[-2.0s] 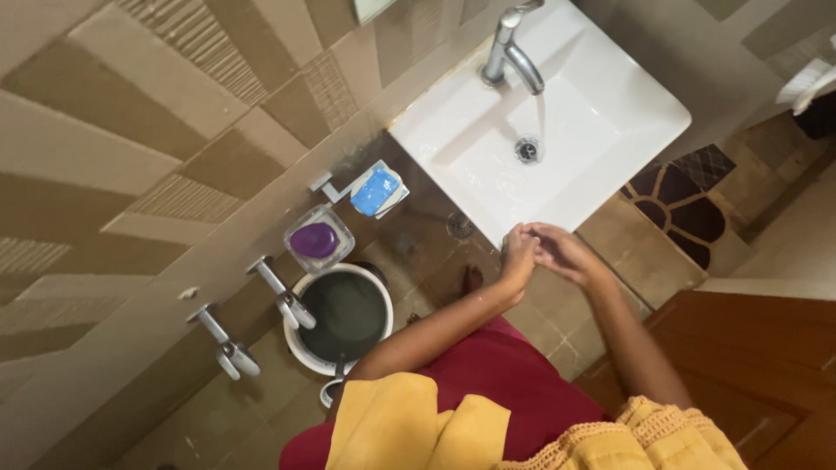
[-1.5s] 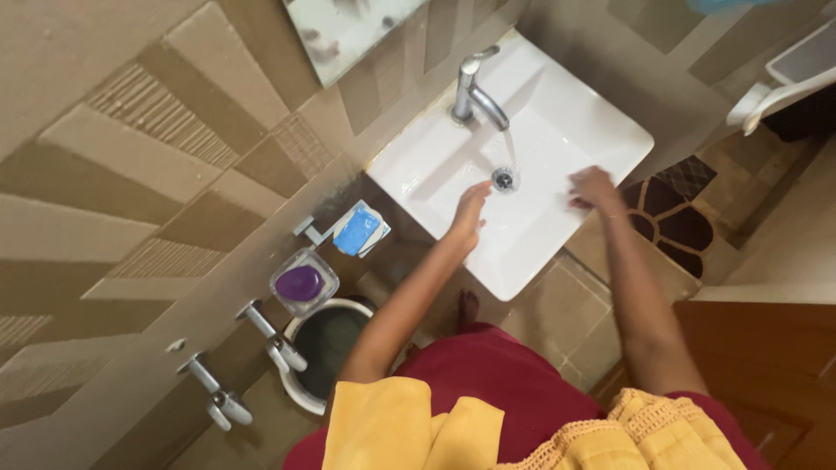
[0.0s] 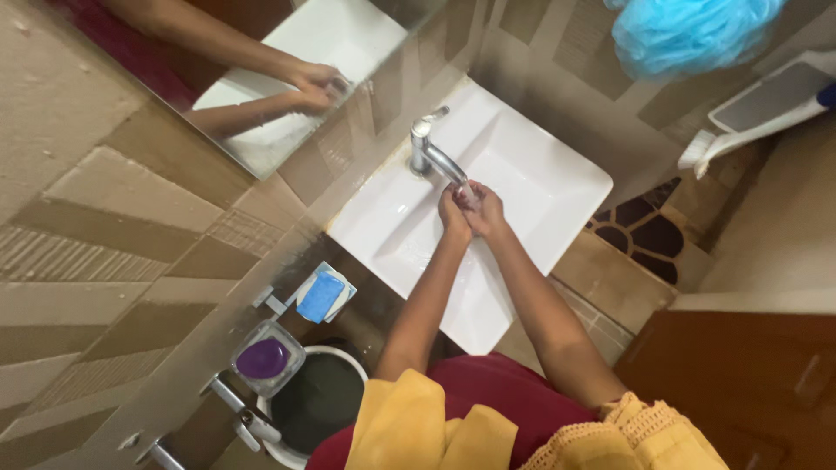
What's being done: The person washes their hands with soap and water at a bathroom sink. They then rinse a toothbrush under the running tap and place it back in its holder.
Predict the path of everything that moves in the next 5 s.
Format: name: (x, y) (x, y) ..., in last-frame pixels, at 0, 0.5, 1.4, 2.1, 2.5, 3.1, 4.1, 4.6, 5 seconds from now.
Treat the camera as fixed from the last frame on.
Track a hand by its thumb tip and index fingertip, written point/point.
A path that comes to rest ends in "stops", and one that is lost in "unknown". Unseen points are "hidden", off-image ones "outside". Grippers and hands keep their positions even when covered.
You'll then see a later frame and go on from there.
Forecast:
white scrub brush with blue handle: (776, 123) (776, 123) (776, 123) (776, 123) (776, 123) (776, 123) (783, 117) (835, 124) (568, 199)
left hand: (450, 183)/(459, 180) (458, 186)/(473, 178) (533, 146)/(545, 138) (468, 179)/(478, 173) (450, 174)/(458, 169) (521, 180)/(529, 174) (439, 244)/(441, 244) (445, 246)/(448, 245) (445, 239)/(448, 239)
right hand: (477, 178)/(468, 175) (482, 183)/(476, 183) (560, 150)/(554, 139) (489, 182)/(476, 174) (468, 176)/(457, 169) (539, 181)/(532, 175) (819, 74)/outside outside (601, 178)/(609, 164)

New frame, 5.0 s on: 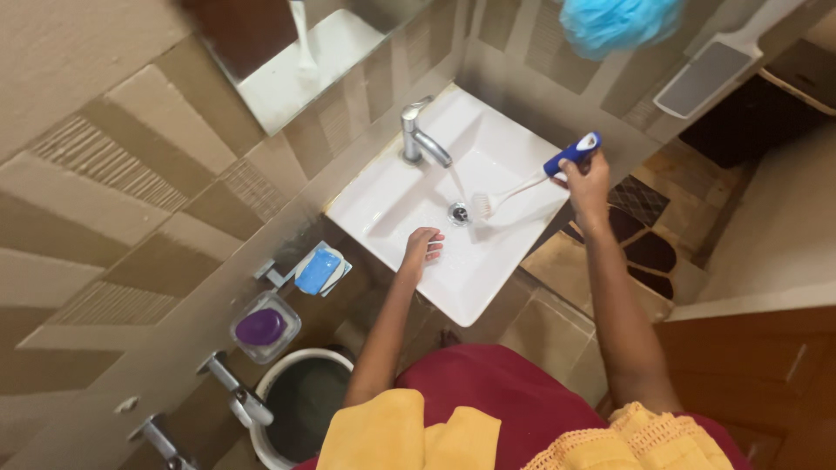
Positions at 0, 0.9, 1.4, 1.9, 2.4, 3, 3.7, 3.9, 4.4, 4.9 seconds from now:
white scrub brush with blue handle: (537, 179) (512, 189) (488, 216) (488, 250) (513, 234) (516, 226) (498, 230) (498, 230) (488, 222) (491, 232)
left hand: (433, 232)/(436, 233) (432, 229)/(436, 230) (403, 221)/(408, 221) (394, 222)/(399, 223) (422, 278)/(422, 276) stops
right hand: (565, 161)/(572, 150) (534, 173)/(540, 167) (506, 232)/(492, 218) (497, 283)/(500, 267) (549, 243)/(545, 240) (558, 243)/(547, 241) (543, 245)/(527, 241) (541, 244)/(526, 239) (512, 242)/(511, 226) (519, 255)/(515, 240)

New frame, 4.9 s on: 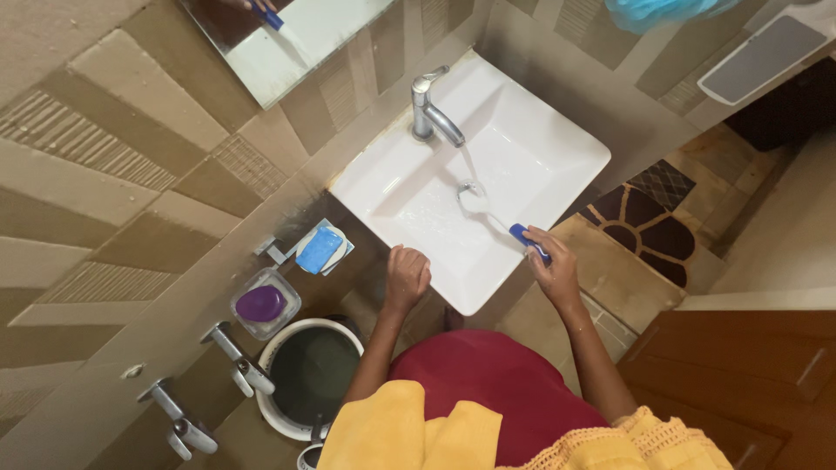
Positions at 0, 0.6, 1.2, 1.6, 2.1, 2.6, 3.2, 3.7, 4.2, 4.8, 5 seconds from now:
white scrub brush with blue handle: (503, 225) (508, 220) (497, 179) (488, 159) (476, 146) (488, 158) stops
right hand: (531, 249)/(527, 232) (546, 231)/(545, 240) (522, 156)/(531, 159) (501, 99)/(517, 96) (494, 84)/(509, 80) (499, 84)/(513, 84) (496, 88)/(510, 90) (495, 90)/(507, 91) (489, 93)/(502, 93) (493, 89)/(505, 94) (495, 88)/(508, 100)

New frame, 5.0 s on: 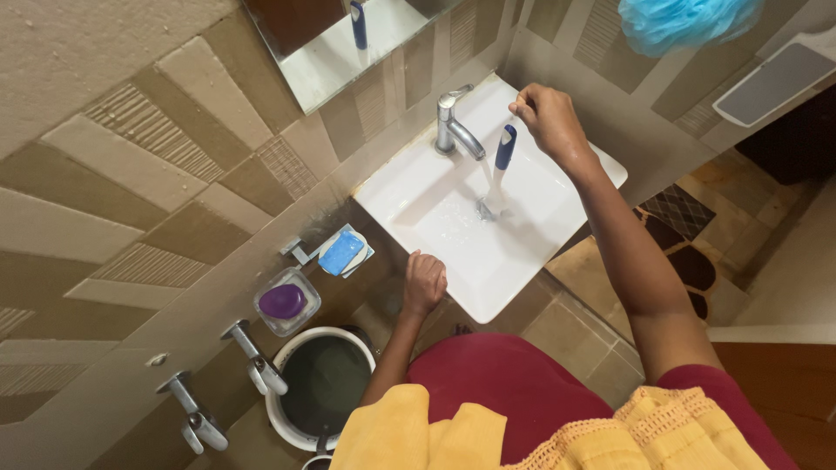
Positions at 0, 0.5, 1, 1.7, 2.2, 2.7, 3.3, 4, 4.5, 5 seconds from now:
white scrub brush with blue handle: (500, 170) (503, 174) (497, 151) (505, 163) (499, 168) (493, 168) (503, 152) (510, 161) (490, 164) (526, 216)
right hand: (511, 104)/(523, 115) (510, 106)/(515, 93) (519, 88)/(521, 79) (535, 93)/(535, 88) (539, 94)/(536, 90) (548, 86)/(534, 82) (569, 81)/(548, 73) (549, 83)/(550, 96) (504, 127)/(516, 115) (550, 218)/(572, 214)

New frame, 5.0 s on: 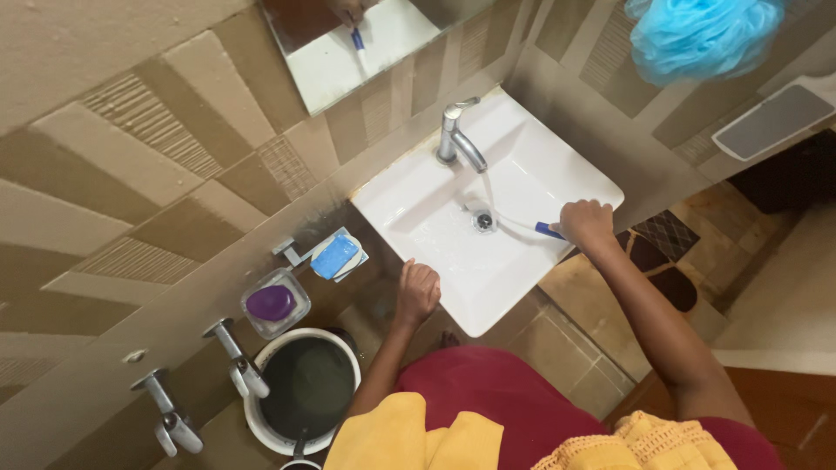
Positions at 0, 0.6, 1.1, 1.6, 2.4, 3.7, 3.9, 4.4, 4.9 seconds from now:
white scrub brush with blue handle: (525, 226) (517, 228) (498, 234) (502, 245) (497, 224) (546, 199) (542, 210) (529, 211) (528, 211)
right hand: (549, 229)/(572, 227) (516, 222)/(517, 232) (496, 230)/(501, 244) (500, 248)/(510, 260) (499, 247)/(497, 231) (582, 131)/(575, 135) (605, 142)/(601, 149) (585, 201)/(581, 200) (585, 195)/(585, 196)

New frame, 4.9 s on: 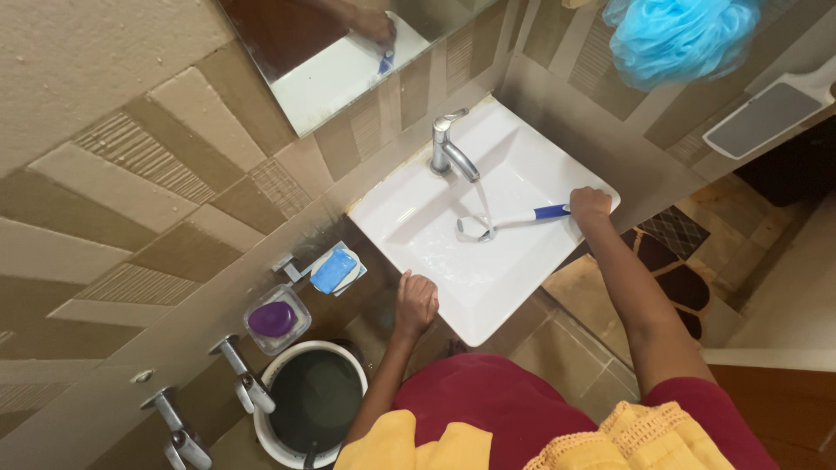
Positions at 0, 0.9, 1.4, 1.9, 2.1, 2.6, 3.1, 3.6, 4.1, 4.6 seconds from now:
white scrub brush with blue handle: (524, 219) (524, 204) (538, 184) (506, 205) (514, 195) (520, 97) (515, 2) (542, 15) (553, 15) (550, 9)
right hand: (579, 201)/(579, 202) (554, 157)/(551, 161) (575, 124)/(573, 131) (519, 149)/(518, 154) (533, 133)/(530, 138) (556, 3)/outside outside outside outside (483, 79)/(500, 40)

